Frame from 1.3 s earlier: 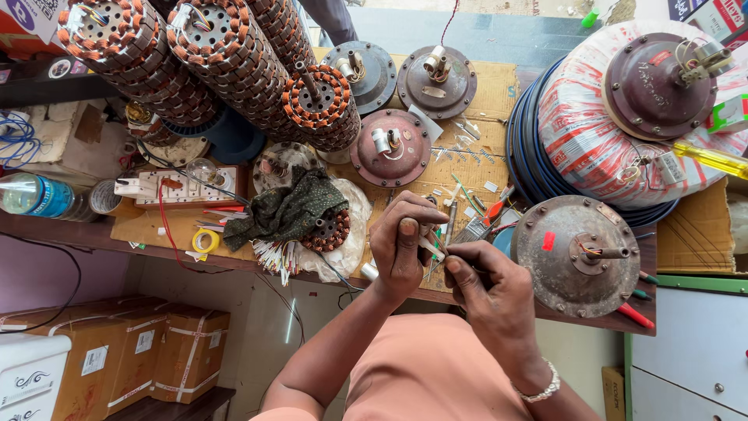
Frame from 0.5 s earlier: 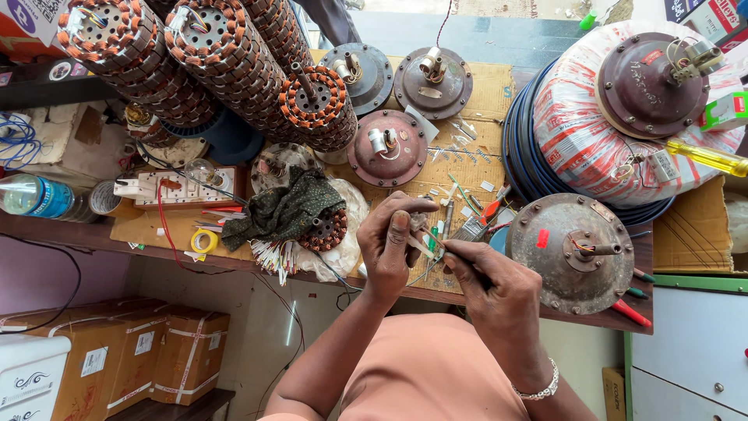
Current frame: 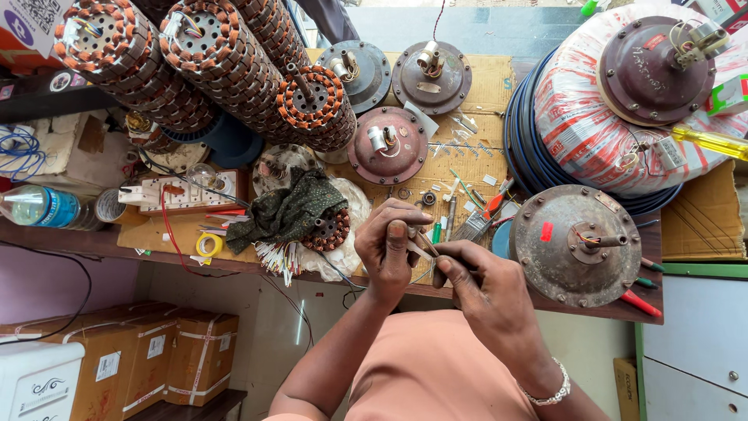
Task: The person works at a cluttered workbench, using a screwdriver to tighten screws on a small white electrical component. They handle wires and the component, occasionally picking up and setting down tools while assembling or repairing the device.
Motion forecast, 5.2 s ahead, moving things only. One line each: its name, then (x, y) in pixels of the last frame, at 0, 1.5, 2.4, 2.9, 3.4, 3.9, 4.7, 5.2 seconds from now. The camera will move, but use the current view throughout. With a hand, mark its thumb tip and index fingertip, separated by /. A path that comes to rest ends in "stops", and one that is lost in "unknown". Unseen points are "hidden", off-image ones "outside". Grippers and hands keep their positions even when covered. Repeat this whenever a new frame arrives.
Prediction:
small white plastic terminal connector: (418, 246) (414, 255) (428, 251) (406, 235) (396, 227) (412, 250) (421, 248) hidden
thin metal pick tool: (430, 246) (430, 254) (440, 254) (446, 257) (453, 260) (439, 264) (439, 259) (453, 257)
left hand: (400, 223)/(425, 217) (406, 232)/(431, 233) (416, 229)/(439, 228) (379, 202)/(413, 213) (377, 194)/(398, 214) (407, 217)/(419, 237) (424, 215)/(426, 239) (461, 221)/(446, 231)
right hand: (443, 264)/(438, 254) (445, 267)/(437, 267) (445, 265)/(433, 252) (441, 274)/(443, 297) (462, 273)/(465, 263) (450, 276)/(456, 264) (451, 272)/(454, 260) (464, 270)/(465, 261)

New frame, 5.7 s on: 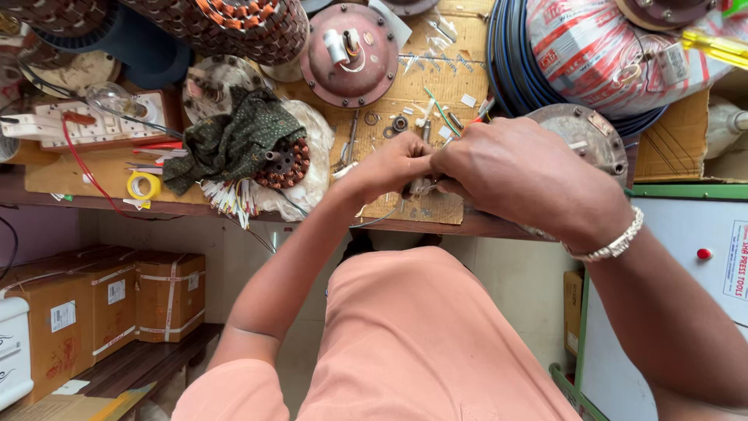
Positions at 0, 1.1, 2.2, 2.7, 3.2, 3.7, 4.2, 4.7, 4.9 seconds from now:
small white plastic terminal connector: hidden (370, 124) (376, 157) (398, 182) (379, 165) (443, 177) (437, 199) (324, 182) (297, 194)
thin metal pick tool: hidden (424, 157) (456, 194) (450, 181) (468, 177) (452, 214) (443, 213) (436, 173) hidden
tiny brass terminal insert: hidden (401, 156) (429, 197) (416, 186) (431, 183) (456, 151) hidden hidden hidden
left hand: (450, 161)/(434, 186) (351, 98)/(373, 115) (377, 168)/(376, 148) (413, 199)/(400, 174) (361, 148)/(384, 123) (434, 187)/(431, 169) (431, 217)/(453, 176) (321, 188)/(309, 166) (294, 204)/(290, 189)
right hand: (448, 186)/(453, 175) (405, 158)/(409, 155) (433, 200)/(433, 198) (420, 190)/(419, 183) (436, 186)/(435, 181) (465, 154)/(460, 151) (445, 150)/(438, 151) (426, 173)/(423, 178) (448, 184)/(444, 191)

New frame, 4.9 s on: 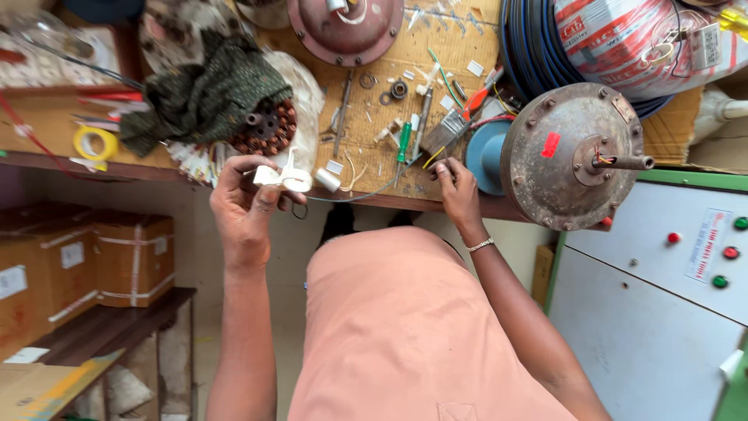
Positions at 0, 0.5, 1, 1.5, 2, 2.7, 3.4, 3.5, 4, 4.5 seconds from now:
small white plastic terminal connector: (280, 178) (285, 181) (256, 176) (286, 159) (337, 168) (349, 139) (393, 141) (392, 149) (390, 160) (403, 148)
thin metal pick tool: hidden hidden hidden hidden hidden (431, 150) (447, 149) (444, 151) (457, 160) (489, 166)
tiny brass terminal insert: hidden hidden hidden hidden hidden (396, 151) (409, 144) (408, 147) (422, 160) (447, 165)
left hand: (278, 191)/(271, 171) (277, 181)/(281, 153) (249, 178)/(255, 172) (261, 176)/(265, 168) (336, 172)/(332, 155) (360, 160)/(349, 130) (398, 154)/(390, 122) (406, 164)/(395, 133) (395, 176)/(390, 141) (398, 158)/(401, 124)
right hand: (440, 167)/(435, 173) (412, 154)/(419, 155) (403, 132)/(408, 125) (388, 139)/(396, 125) (383, 132)/(393, 131) (404, 151)/(400, 150) (418, 149)/(412, 150) (418, 149)/(413, 153) (435, 158)/(426, 159) (458, 167)/(449, 165)

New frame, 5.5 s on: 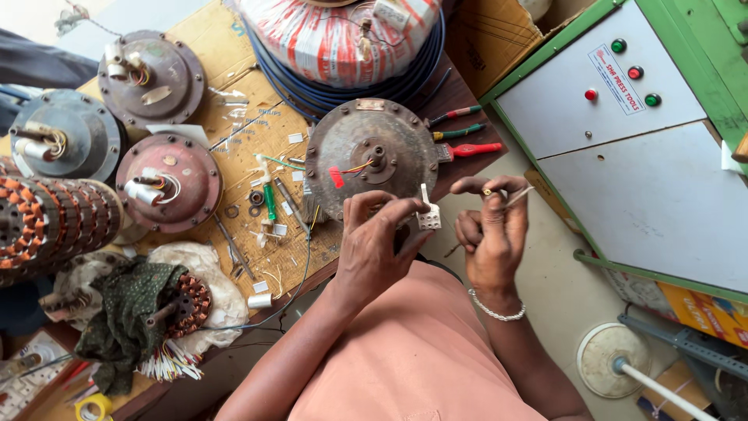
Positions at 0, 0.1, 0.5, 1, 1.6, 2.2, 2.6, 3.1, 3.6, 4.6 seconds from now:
small white plastic terminal connector: (429, 215) (447, 218) (401, 191) (380, 184) (378, 182) (379, 230) (318, 247) (310, 285) (275, 336) (221, 341)
thin metal pick tool: (510, 202) (502, 194) (503, 168) (484, 173) (468, 180) (429, 202) (394, 224) (354, 248) hidden hidden
tiny brass terminal insert: (486, 191) (478, 185) (483, 157) (452, 171) (433, 177) (391, 219) (361, 239) (324, 271) hidden hidden
left hand: (430, 233)/(416, 199) (445, 233)/(430, 204) (404, 205)/(353, 149) (374, 194)/(381, 145) (373, 197)/(356, 159) (365, 237)/(368, 226) (331, 260)/(291, 236) (311, 299)/(287, 282) (284, 346)/(256, 336) (233, 346)/(201, 338)
right hand: (497, 195)/(491, 188) (487, 188)/(483, 182) (493, 162)/(486, 151) (461, 173)/(456, 172) (443, 179)/(441, 177) (397, 215)/(397, 213) (364, 239)/(364, 235) (328, 272)/(330, 269) (290, 325)/(290, 314) (246, 331)/(241, 326)

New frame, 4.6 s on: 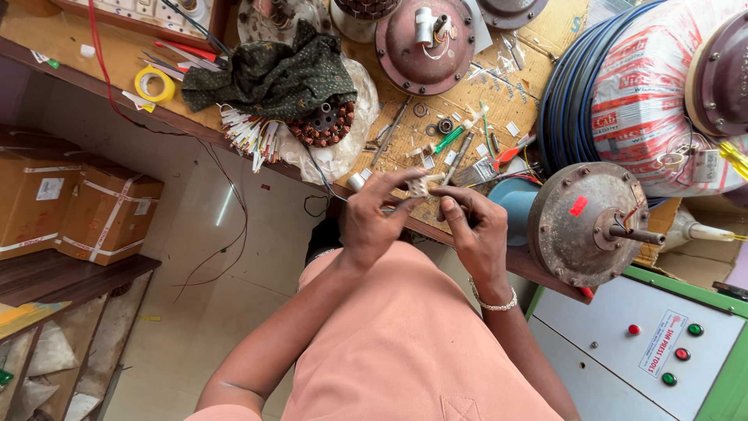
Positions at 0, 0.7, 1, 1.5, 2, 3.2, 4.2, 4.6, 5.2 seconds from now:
small white plastic terminal connector: (423, 185) (370, 158) (397, 161) (406, 153) (438, 149) (413, 163) (412, 166) (405, 168) (409, 156)
green-handled screwdriver: (448, 140) (448, 140) (448, 140) (448, 140) (448, 140) (508, 149) (480, 191) (459, 187) (457, 191)
left hand: (421, 197)/(419, 167) (372, 170)/(370, 141) (395, 172)/(397, 148) (399, 169)/(403, 146) (434, 160)/(429, 139) (411, 176)/(416, 157) (422, 174)/(421, 158) (416, 173)/(414, 155) (415, 162)/(411, 145)
right hand: (444, 200)/(435, 190) (479, 184)/(487, 178) (505, 172)/(512, 161) (495, 206)/(493, 200) (489, 205)/(487, 200) (495, 147)/(513, 145) (453, 183)/(505, 178) (439, 187)/(472, 168) (448, 189)/(489, 168)

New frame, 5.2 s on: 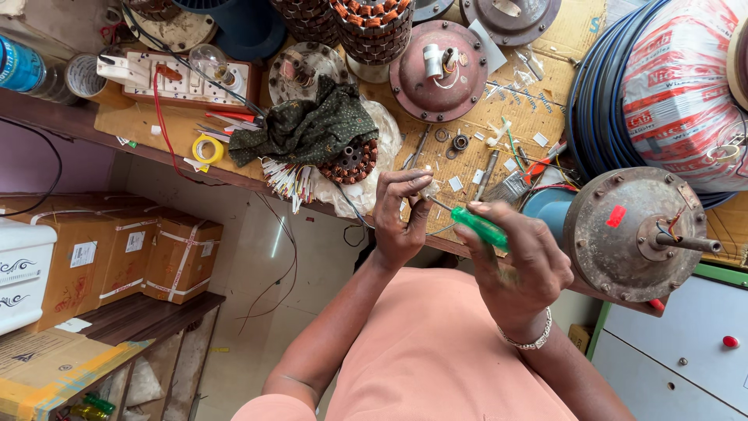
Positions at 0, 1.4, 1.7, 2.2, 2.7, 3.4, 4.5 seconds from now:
small white plastic terminal connector: (427, 189) (449, 193) (450, 194) hidden hidden hidden (438, 185)
green-handled screwdriver: (473, 222) (486, 220) (524, 215) (548, 229) (584, 288) (699, 398) (691, 382)
left hand: (434, 194)/(428, 179) (455, 201)/(448, 183) (457, 201)/(451, 184) (439, 206)/(437, 191) (404, 200)/(411, 172) (482, 151)/(489, 146) (433, 214)/(432, 205)
right hand: (463, 223)/(498, 203) (478, 246)/(498, 215) (531, 226)/(568, 188) (537, 231)/(560, 203) (571, 297)/(590, 281) outside/(719, 414) (747, 399)/(726, 372)

